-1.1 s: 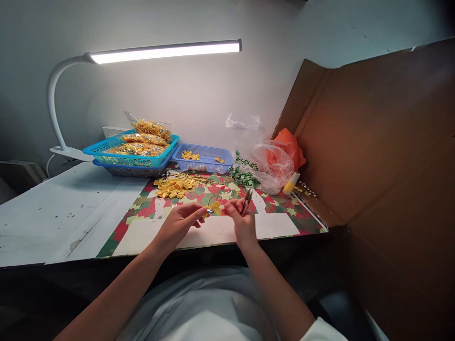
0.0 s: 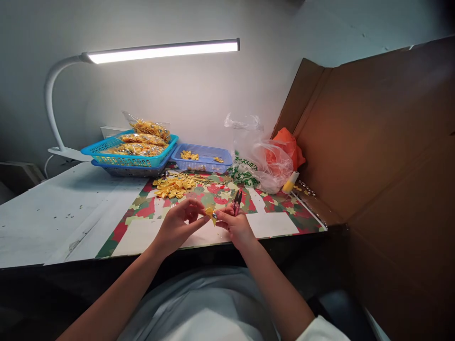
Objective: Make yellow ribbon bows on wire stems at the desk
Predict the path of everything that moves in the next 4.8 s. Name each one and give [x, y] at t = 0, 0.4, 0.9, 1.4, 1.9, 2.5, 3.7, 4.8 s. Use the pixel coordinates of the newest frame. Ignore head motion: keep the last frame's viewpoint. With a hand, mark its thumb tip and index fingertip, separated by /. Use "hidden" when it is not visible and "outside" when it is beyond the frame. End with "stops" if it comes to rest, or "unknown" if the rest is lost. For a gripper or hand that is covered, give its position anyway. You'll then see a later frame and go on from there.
yellow ribbon bow on wire stem: [211, 213] [212, 214] [212, 214] [213, 217] [213, 218] [214, 215] [214, 213] [213, 159]
left hand: [210, 216]/[203, 212] [210, 218]/[202, 212] [206, 217]/[193, 215] [210, 218]/[202, 216] [214, 219]/[210, 220] [206, 208]/[204, 216] [213, 210]/[209, 216] [210, 187]/[213, 182]

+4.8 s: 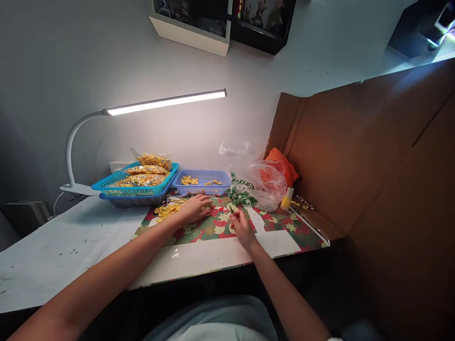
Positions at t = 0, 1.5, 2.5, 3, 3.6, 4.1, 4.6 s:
thin wire stem with thread: hidden hidden [219, 206] [216, 198] [215, 194] [216, 200] [216, 200]
left hand: [210, 210]/[213, 205] [216, 212]/[215, 203] [215, 215]/[213, 218] [208, 207]/[213, 202] [210, 187]/[210, 195] [218, 206]/[218, 204] [217, 204]/[215, 206]

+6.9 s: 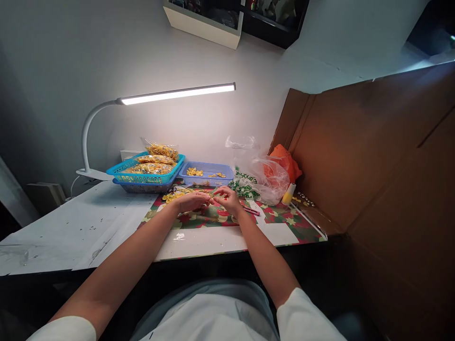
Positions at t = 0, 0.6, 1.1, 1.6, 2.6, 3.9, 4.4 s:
left hand: [210, 200]/[211, 202] [211, 192]/[213, 196] [212, 190]/[211, 194] [216, 193]/[216, 197] [211, 191]/[209, 196] [219, 200]/[215, 205] [220, 201]/[216, 206]
right hand: [213, 197]/[213, 196] [218, 193]/[217, 196] [220, 191]/[218, 189] [216, 196]/[218, 191] stops

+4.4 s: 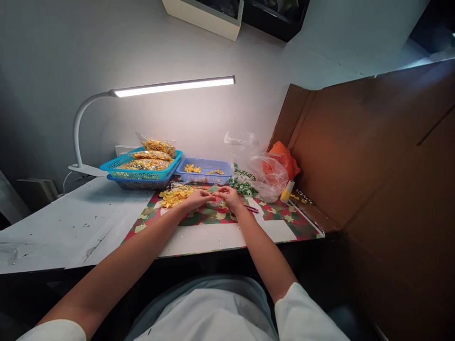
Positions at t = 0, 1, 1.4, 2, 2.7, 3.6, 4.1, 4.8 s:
left hand: [218, 198]/[214, 203] [215, 194]/[211, 202] [217, 197]/[217, 199] [215, 196]/[206, 200] [214, 196]/[204, 200] [210, 193]/[209, 194] [220, 198]/[217, 202] [217, 201]/[216, 201]

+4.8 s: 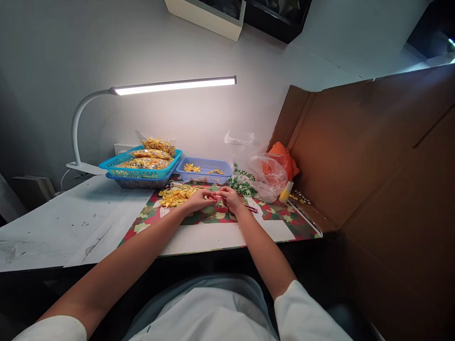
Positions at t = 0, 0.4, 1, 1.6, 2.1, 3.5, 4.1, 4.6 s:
left hand: [216, 200]/[215, 200] [216, 194]/[216, 198] [212, 190]/[207, 197] [210, 192]/[205, 197] [209, 193]/[202, 197] [207, 193]/[200, 196] [214, 193]/[217, 194] [212, 191]/[208, 196]

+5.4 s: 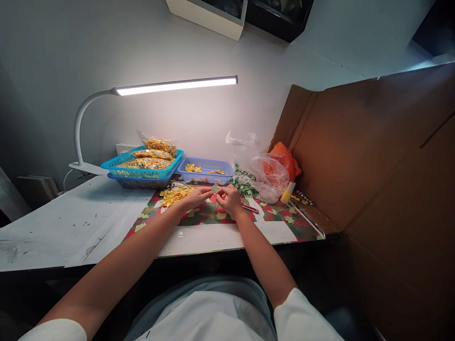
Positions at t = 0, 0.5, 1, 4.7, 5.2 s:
red-handled thread snips: [251, 208] [251, 208] [251, 208] [229, 198] [234, 203]
thin wire stem with thread: [215, 192] [216, 189] [215, 194] [197, 190] [197, 190]
left hand: [215, 193]/[208, 198] [215, 191]/[208, 196] [216, 194]/[210, 200] [199, 180]/[197, 184] [198, 180]/[197, 184]
right hand: [217, 195]/[217, 199] [227, 188]/[225, 188] [216, 195]/[216, 198] [228, 186]/[222, 198] [236, 188]/[228, 196]

